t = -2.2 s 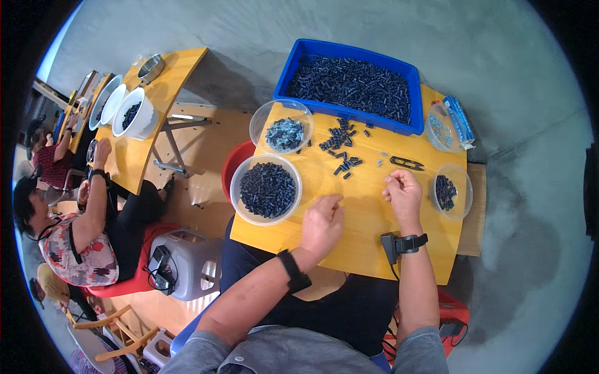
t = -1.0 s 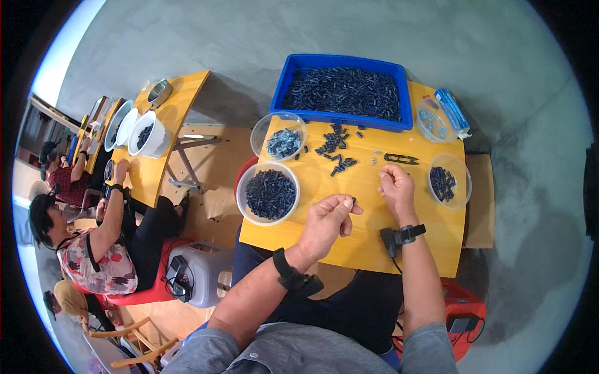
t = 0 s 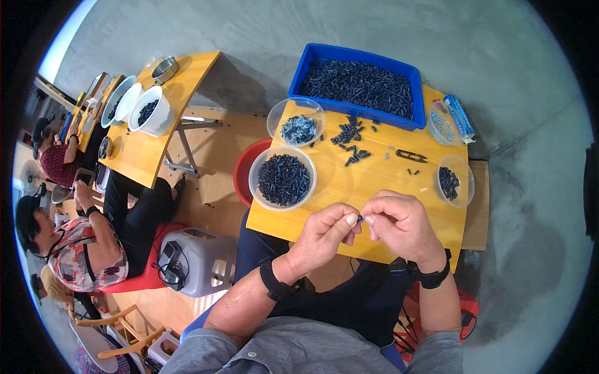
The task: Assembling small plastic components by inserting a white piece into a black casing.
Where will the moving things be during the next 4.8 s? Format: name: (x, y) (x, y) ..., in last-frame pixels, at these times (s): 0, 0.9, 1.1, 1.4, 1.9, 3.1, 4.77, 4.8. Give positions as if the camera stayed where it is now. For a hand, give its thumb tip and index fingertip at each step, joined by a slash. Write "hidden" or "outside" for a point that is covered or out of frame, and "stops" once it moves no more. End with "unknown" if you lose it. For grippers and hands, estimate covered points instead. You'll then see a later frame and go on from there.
black plastic casing: (360, 219) (355, 209) (356, 207) (356, 203) (352, 199) (357, 204) (363, 206) (364, 206)
tiny white piece: (364, 218) (363, 204) (359, 204) hidden hidden (361, 202) hidden hidden
left hand: (353, 217)/(360, 222) (352, 212)/(355, 211) (352, 209)/(355, 208) (351, 206)/(354, 204) (354, 205)/(354, 197) (354, 209)/(359, 203) (362, 209)/(367, 211) (362, 209)/(367, 211)
right hand: (373, 217)/(366, 217) (371, 205)/(368, 205) (365, 200)/(362, 198) (362, 199)/(360, 198) (363, 198)/(361, 198) (371, 201)/(365, 198) (374, 208)/(374, 206) (374, 208)/(374, 206)

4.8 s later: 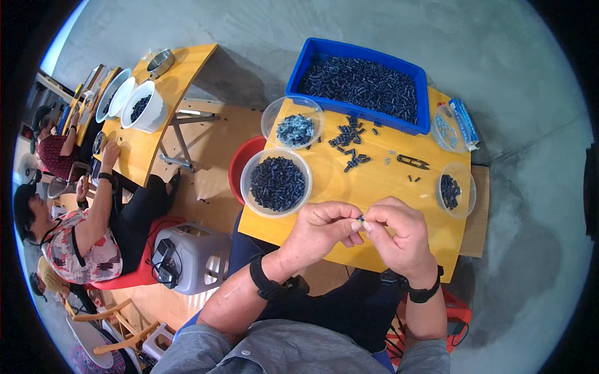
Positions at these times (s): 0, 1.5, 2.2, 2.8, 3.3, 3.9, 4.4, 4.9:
black plastic casing: (360, 218) (339, 229) (342, 241) (339, 250) (341, 246) (346, 253) (350, 256) (353, 246)
small black insert: (417, 180) hidden (376, 217) (343, 256) (341, 255) (345, 257) hidden hidden
left hand: (359, 222)/(363, 223) (337, 233)/(340, 234) (338, 247)/(342, 245) (335, 256)/(341, 253) (336, 252)/(342, 251) (339, 254)/(349, 253) (346, 258)/(356, 255) (349, 254)/(354, 253)
right hand: (371, 223)/(371, 221) (407, 181)/(409, 181) (379, 220)/(375, 212) (353, 252)/(351, 243) (352, 249)/(348, 241) (354, 249)/(350, 245) (355, 254)/(352, 249) (368, 247)/(362, 237)

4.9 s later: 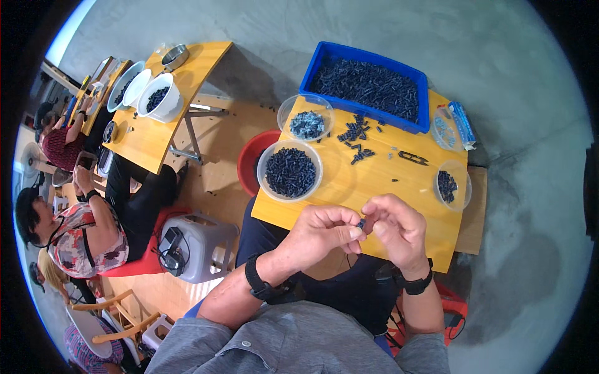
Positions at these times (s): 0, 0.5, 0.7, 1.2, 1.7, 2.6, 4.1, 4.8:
left hand: (358, 231)/(363, 231) (354, 233)/(360, 224) (356, 234)/(365, 225) (358, 241)/(370, 236) (360, 232)/(367, 219) (342, 215)/(343, 217) (347, 226)/(350, 227) (344, 220)/(345, 220)
right hand: (375, 223)/(370, 215) (375, 209)/(353, 242) (371, 211)/(353, 245) (355, 222)/(356, 250) (403, 203)/(405, 219) (363, 167)/(358, 161) (373, 209)/(372, 206) (393, 166)/(395, 160)

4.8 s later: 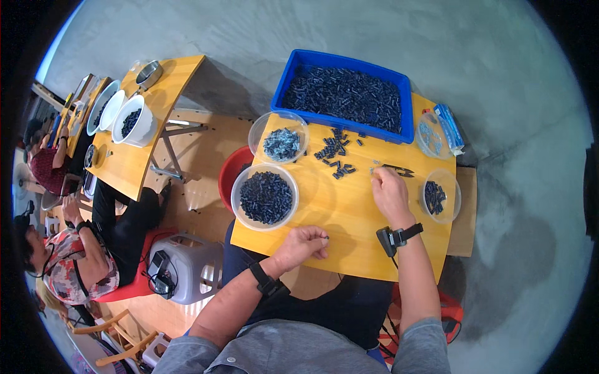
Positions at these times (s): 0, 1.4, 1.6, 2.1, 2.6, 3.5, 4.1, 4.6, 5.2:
black plastic casing: (328, 237) (327, 236) (326, 236) (329, 239) (327, 239) (328, 237) (331, 238) (334, 254) (331, 254)
tiny white piece: hidden hidden hidden (363, 195) (363, 195) (366, 204) (368, 210) (345, 254) hidden
left hand: (326, 241)/(327, 240) (324, 239)/(327, 238) (324, 239)/(327, 238) (327, 243)/(329, 242) (326, 242)/(327, 240) (328, 241)/(329, 239) (330, 241)/(332, 240) (332, 259)/(337, 255) (329, 261)/(332, 257)
right hand: (376, 180)/(377, 174) (374, 181)/(374, 174) (374, 184)/(373, 175) (392, 217)/(397, 212) (367, 228)/(372, 226) (365, 199)/(367, 196) (369, 210)/(365, 209) (350, 248)/(347, 249) (344, 254)/(338, 255)

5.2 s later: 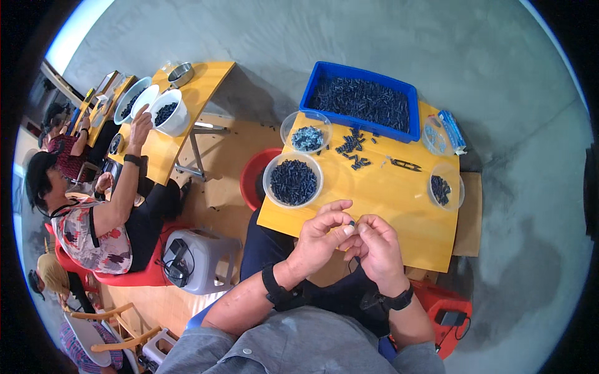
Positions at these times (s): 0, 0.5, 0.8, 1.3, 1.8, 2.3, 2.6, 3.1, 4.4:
left hand: (350, 230)/(353, 226) (350, 233)/(350, 227) (347, 240)/(346, 238) (344, 230)/(345, 226) (349, 229)/(352, 228) (350, 229)/(353, 227) (349, 227)/(353, 228) (349, 228)/(353, 229) (357, 221)/(360, 222)
right hand: (363, 223)/(358, 225) (358, 225)/(355, 226) (353, 233)/(352, 236) (365, 219)/(360, 221) (363, 220)/(359, 220) (361, 221)/(356, 220) (360, 221)/(355, 221) (358, 221)/(357, 219) (363, 217)/(366, 214)

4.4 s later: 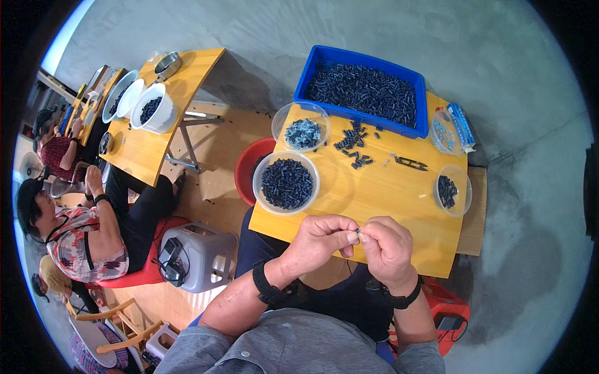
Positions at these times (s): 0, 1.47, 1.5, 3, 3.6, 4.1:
small black insert: (393, 155) (395, 155) (394, 155) (376, 239) (350, 260) (352, 253)
black plastic casing: (358, 231) (343, 235) (343, 235) (351, 241) (348, 251) (350, 248)
left hand: (356, 235)/(360, 236) (341, 239)/(341, 239) (341, 239)/(341, 239) (347, 246)/(351, 242) (345, 257)/(349, 256) (347, 255)/(352, 252)
right hand: (363, 233)/(366, 230) (398, 163)/(400, 157) (398, 163)/(399, 157) (382, 234)/(379, 227) (361, 251)/(357, 245) (361, 247)/(359, 241)

